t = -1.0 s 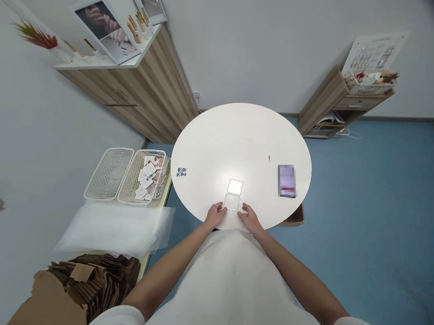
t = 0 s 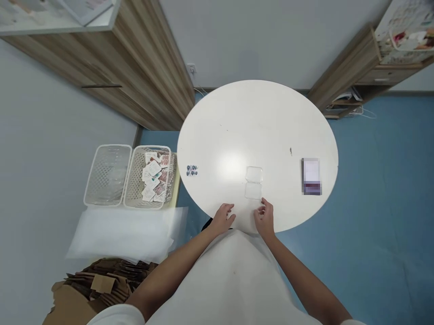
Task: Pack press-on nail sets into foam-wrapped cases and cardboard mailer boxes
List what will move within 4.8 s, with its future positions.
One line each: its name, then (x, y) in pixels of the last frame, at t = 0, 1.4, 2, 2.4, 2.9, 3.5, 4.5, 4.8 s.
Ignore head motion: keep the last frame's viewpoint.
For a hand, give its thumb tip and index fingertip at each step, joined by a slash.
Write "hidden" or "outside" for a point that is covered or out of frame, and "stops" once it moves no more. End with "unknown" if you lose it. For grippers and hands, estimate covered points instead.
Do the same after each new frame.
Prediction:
clear plastic hinged case: (254, 183) (254, 183) (253, 183) (253, 184) (251, 190) (251, 220) (241, 224) (245, 222)
card of dark press-on nails: (192, 170) (218, 190) (253, 190) (253, 190) (251, 196) (249, 229) (241, 226) (245, 224)
left hand: (233, 214)/(233, 205) (214, 196)/(218, 180) (247, 198)/(248, 182) (249, 199)/(244, 183) (247, 195)/(241, 190) (239, 222)/(240, 212) (231, 220)/(235, 211) (233, 218)/(242, 216)
right hand: (255, 211)/(260, 198) (223, 199)/(225, 181) (255, 199)/(256, 184) (256, 201)/(260, 183) (256, 202)/(257, 188) (263, 218)/(259, 204) (253, 234)/(255, 214) (257, 232)/(257, 211)

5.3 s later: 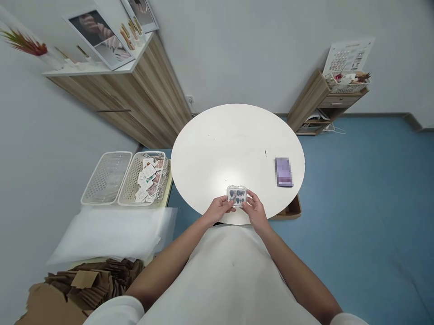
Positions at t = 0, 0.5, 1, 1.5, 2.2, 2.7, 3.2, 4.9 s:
clear plastic hinged case: (237, 196) (240, 194) (220, 190) (183, 178) (182, 168) stops
card of dark press-on nails: (237, 197) (240, 195) (220, 191) (183, 178) (182, 168) stops
left hand: (235, 202)/(237, 202) (236, 200)/(237, 198) (217, 197)/(214, 189) (181, 180)/(180, 179) (180, 176)/(177, 169) (179, 201)/(182, 199) (168, 234)/(171, 230) (124, 226)/(134, 228)
right hand: (243, 202)/(246, 191) (247, 199)/(248, 190) (227, 192)/(229, 185) (185, 182)/(193, 173) (182, 178)/(192, 163) (192, 201)/(195, 184) (185, 225)/(179, 217) (132, 224)/(126, 219)

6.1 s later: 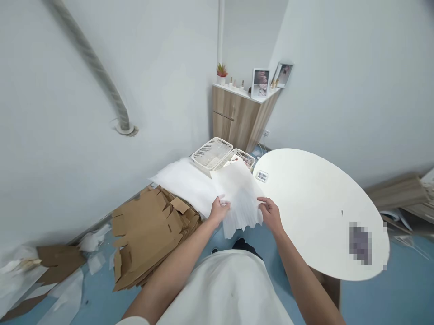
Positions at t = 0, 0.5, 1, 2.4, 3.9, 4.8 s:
clear plastic hinged case: (262, 177) (262, 177) (262, 177) (262, 177) (299, 216) (298, 225)
card of dark press-on nails: (262, 177) (262, 177) (262, 177) (262, 177) (299, 217) (298, 226)
white foam wrap sheet: (239, 195) (292, 207) (309, 217) (302, 205) (302, 205) (309, 212)
left hand: (230, 204)/(225, 195) (270, 207)/(264, 196) (283, 216)/(279, 206) (275, 207)/(274, 200) (293, 219)/(294, 215) (290, 235)/(298, 226)
right hand: (262, 205)/(257, 200) (307, 231)/(303, 225) (319, 243)/(313, 233) (296, 227)/(294, 217) (306, 232)/(303, 222) (298, 246)/(298, 224)

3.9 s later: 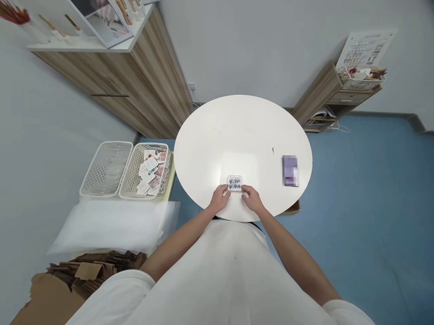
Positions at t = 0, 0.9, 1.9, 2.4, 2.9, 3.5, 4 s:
clear plastic hinged case: (235, 183) (238, 191) (237, 197) (238, 191) hidden hidden hidden
card of dark press-on nails: (235, 184) (238, 192) (237, 197) hidden hidden hidden hidden
white foam wrap sheet: (237, 174) (238, 178) (238, 185) (239, 180) (239, 175) (239, 171) (242, 186)
left hand: (229, 192)/(230, 185) (232, 207)/(237, 193) (229, 200)/(236, 194) (234, 194)/(236, 193) (229, 183)/(231, 175) (239, 191)/(243, 181) (236, 199)/(240, 188)
right hand: (244, 196)/(240, 186) (243, 209)/(237, 190) (240, 203)/(238, 193) (247, 195)/(243, 190) (247, 179)/(242, 180) (246, 180)/(243, 179) (252, 204)/(259, 198)

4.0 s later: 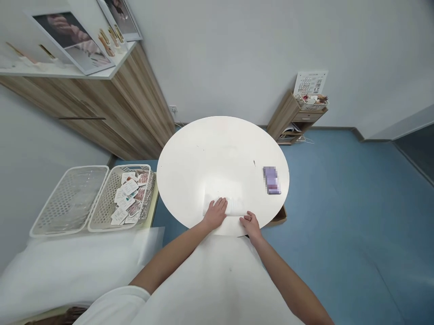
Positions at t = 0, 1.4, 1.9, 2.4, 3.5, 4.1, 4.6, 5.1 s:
white foam wrap sheet: (229, 200) (219, 199) (215, 202) (210, 203) (216, 200) (217, 200) (216, 208) (217, 205)
left hand: (225, 214)/(228, 203) (219, 223)/(223, 205) (207, 221)/(199, 209) (202, 213)/(198, 214) (217, 223)/(217, 218) (215, 219)/(218, 205) (214, 218)/(216, 211) (213, 210)/(214, 207)
right hand: (241, 218)/(247, 211) (225, 217)/(223, 211) (224, 218)/(222, 207) (218, 219)/(217, 208) (219, 210)/(220, 209) (220, 226)/(219, 206) (221, 225)/(218, 218) (221, 204)/(222, 206)

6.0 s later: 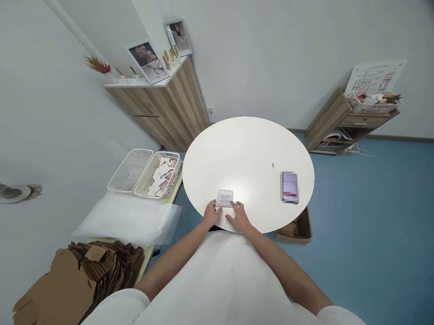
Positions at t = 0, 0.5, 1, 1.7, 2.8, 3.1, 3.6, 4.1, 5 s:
white foam wrap sheet: (225, 199) (226, 198) (213, 190) (192, 173) (192, 168) stops
left hand: (221, 208)/(216, 201) (223, 206)/(218, 199) (210, 198)/(208, 191) (189, 182)/(190, 177) (189, 179)/(189, 173) (189, 184)/(188, 178) (194, 208)/(195, 205) (166, 233)/(167, 228) (79, 324)/(83, 312)
right hand: (227, 217)/(231, 202) (225, 212)/(229, 201) (213, 202)/(217, 193) (190, 184)/(195, 175) (189, 181)/(196, 171) (190, 187)/(197, 176) (203, 205)/(204, 200) (179, 222)/(180, 219) (98, 277)/(101, 279)

